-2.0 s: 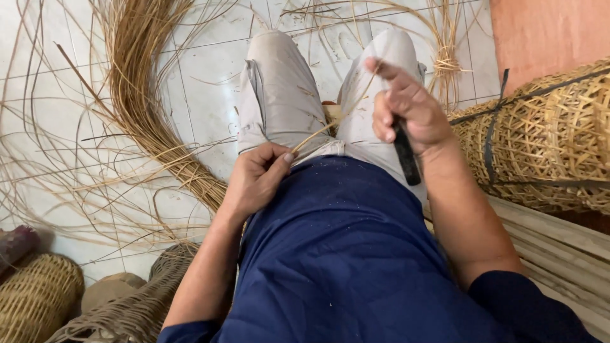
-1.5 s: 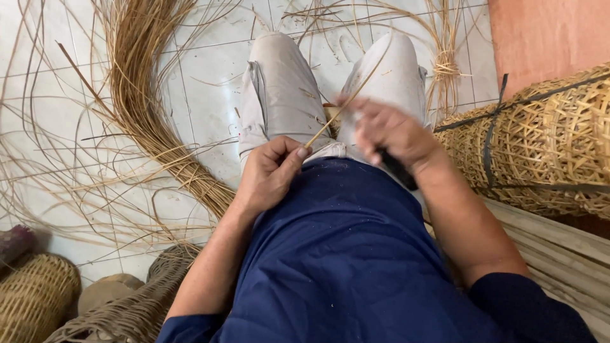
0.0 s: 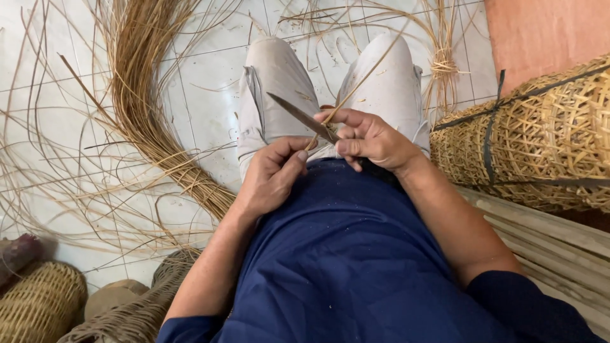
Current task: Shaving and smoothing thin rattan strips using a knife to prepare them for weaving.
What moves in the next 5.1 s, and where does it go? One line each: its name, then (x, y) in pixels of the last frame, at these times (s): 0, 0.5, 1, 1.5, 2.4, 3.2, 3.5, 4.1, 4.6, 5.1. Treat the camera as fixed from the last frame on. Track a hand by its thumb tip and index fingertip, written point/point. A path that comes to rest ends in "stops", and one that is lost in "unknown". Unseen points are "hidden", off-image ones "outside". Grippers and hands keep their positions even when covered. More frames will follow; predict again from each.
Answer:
black-handled knife: (334, 138) (325, 149) (324, 148) (326, 152) (376, 111) (410, 101) (330, 153) (370, 119) (354, 149) (322, 162)
thin rattan strip: (349, 95) (341, 98) (327, 102) (346, 110) (339, 99) (334, 114) (339, 111) (357, 93) (330, 92) (302, 109)
left hand: (303, 152)/(313, 145) (319, 144)/(316, 154) (318, 142)/(319, 143) (321, 154)/(320, 139) (295, 157)/(300, 160) (291, 161)/(298, 171) (310, 154)/(313, 157) (305, 161)/(307, 167) (312, 155)/(313, 160) (311, 153)/(312, 161)
right hand: (337, 148)/(319, 116) (327, 160)/(313, 120) (322, 158)/(318, 118) (330, 160)/(317, 137) (368, 107)/(354, 76) (400, 90)/(384, 50) (338, 162)/(315, 135) (365, 118)/(345, 86) (343, 148)/(322, 120) (328, 168)/(311, 125)

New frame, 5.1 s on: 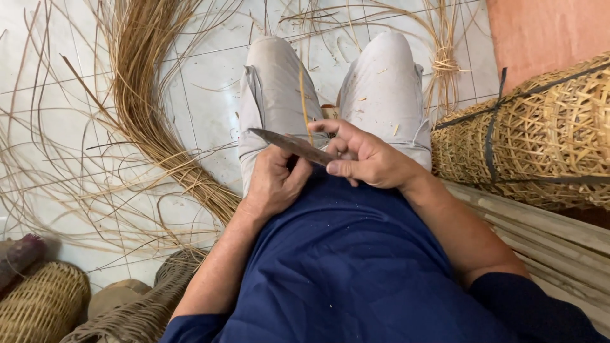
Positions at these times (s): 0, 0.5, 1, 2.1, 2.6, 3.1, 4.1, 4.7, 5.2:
black-handled knife: (324, 160) (325, 159) (323, 172) (328, 178) (336, 148) (333, 158) (352, 155) (333, 171) (324, 202)
thin rattan strip: (304, 107) (335, 86) (322, 110) (312, 114) (326, 117) (308, 74) (338, 145) (303, 175) (304, 199)
left hand: (313, 151)/(315, 159) (321, 154)/(323, 164) (313, 172)/(314, 177) (314, 175)/(312, 180) (319, 183)/(314, 189) (337, 167)/(328, 171) (322, 159)/(332, 162) (334, 171)/(327, 172) (304, 213)/(282, 226)
right hand: (330, 166)/(313, 123) (331, 168)/(311, 136) (327, 181)/(320, 144) (333, 186)/(312, 150) (344, 157)/(330, 128) (339, 172)/(318, 141) (358, 171)/(341, 124) (331, 179)/(316, 149) (323, 203)/(307, 167)

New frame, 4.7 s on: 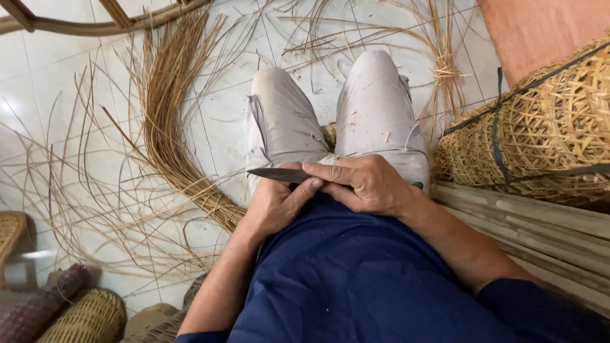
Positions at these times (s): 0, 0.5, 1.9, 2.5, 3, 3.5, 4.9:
black-handled knife: (319, 179) (316, 209) (345, 151) (363, 147) (390, 133) (327, 164) (332, 160)
thin rattan strip: (294, 186) (299, 209) hidden (298, 113) (313, 76) (343, 120) (328, 143)
left hand: (321, 179)/(316, 181) (299, 221)/(280, 235) (333, 175)/(334, 171) (268, 170)/(275, 164) (279, 129)/(285, 128) (304, 156)/(308, 164) (301, 188)/(310, 183)
right hand: (320, 187)/(300, 161) (316, 211)/(296, 178) (345, 185)/(322, 149) (360, 159)/(353, 126) (385, 136)/(376, 128) (328, 175)/(307, 141) (336, 171)/(320, 143)

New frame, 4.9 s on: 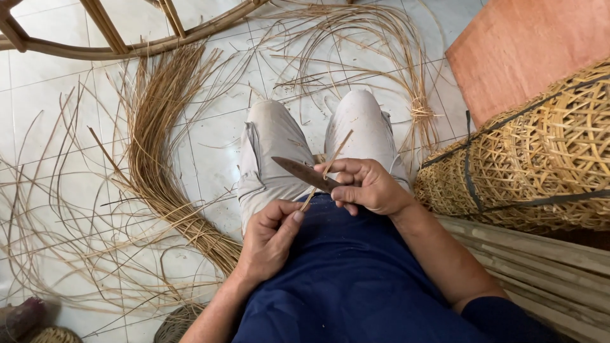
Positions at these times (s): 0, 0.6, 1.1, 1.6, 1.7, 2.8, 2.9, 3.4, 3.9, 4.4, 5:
black-handled knife: (329, 186) (320, 200) (329, 179) (324, 198) (325, 199) (351, 176) (330, 178) (324, 191) (349, 180) (438, 121) (353, 175)
thin rattan strip: (327, 170) (314, 175) (316, 185) (322, 171) (326, 176) (316, 154) (332, 156) (336, 161) (337, 137) (320, 139) (379, 106)
left hand: (301, 211)/(308, 207) (305, 202)/(304, 206) (303, 216)/(308, 194) (305, 198)/(311, 192) (302, 204)/(309, 199) (297, 180)/(300, 172) (307, 182)/(309, 174) (309, 186)/(310, 188) (292, 190)/(295, 192) (281, 198)/(283, 199) (295, 187)/(297, 190)
right hand: (333, 196)/(318, 169) (317, 209)/(316, 179) (336, 190)/(328, 165) (330, 206)/(311, 177) (332, 201)/(314, 175) (348, 180)/(333, 140) (335, 183)/(319, 147) (328, 196)/(310, 167) (354, 188)/(333, 150) (435, 119)/(423, 77) (342, 185)/(322, 153)

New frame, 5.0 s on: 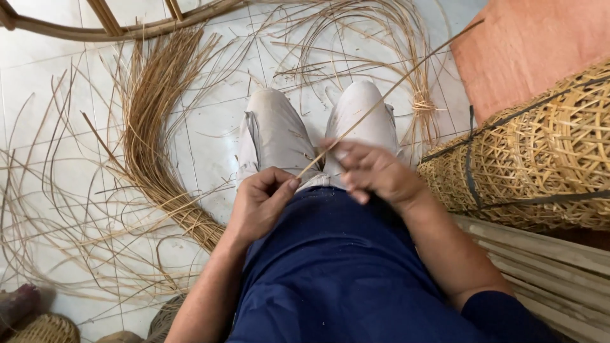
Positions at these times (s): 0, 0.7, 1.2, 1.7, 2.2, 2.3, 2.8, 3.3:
black-handled knife: (355, 170) (431, 133) (368, 160) (413, 140) (322, 188) (334, 178) (374, 163) (362, 181)
thin rattan strip: (383, 98) (306, 111) (347, 134) (344, 117) (320, 153) (329, 137) (335, 150) (310, 139)
left hand: (295, 181)/(296, 183) (262, 190)/(262, 197) (286, 183)/(289, 185) (275, 204)/(276, 208) (288, 192)/(292, 195) (284, 195)/(287, 196) (279, 213)/(283, 213) (278, 190)/(281, 191)
right hand: (343, 179)/(324, 146) (431, 129)/(413, 93) (360, 166)/(342, 137) (406, 139)/(398, 102) (327, 200)/(302, 175) (335, 190)/(309, 163) (366, 159)/(348, 132) (359, 186)/(335, 153)

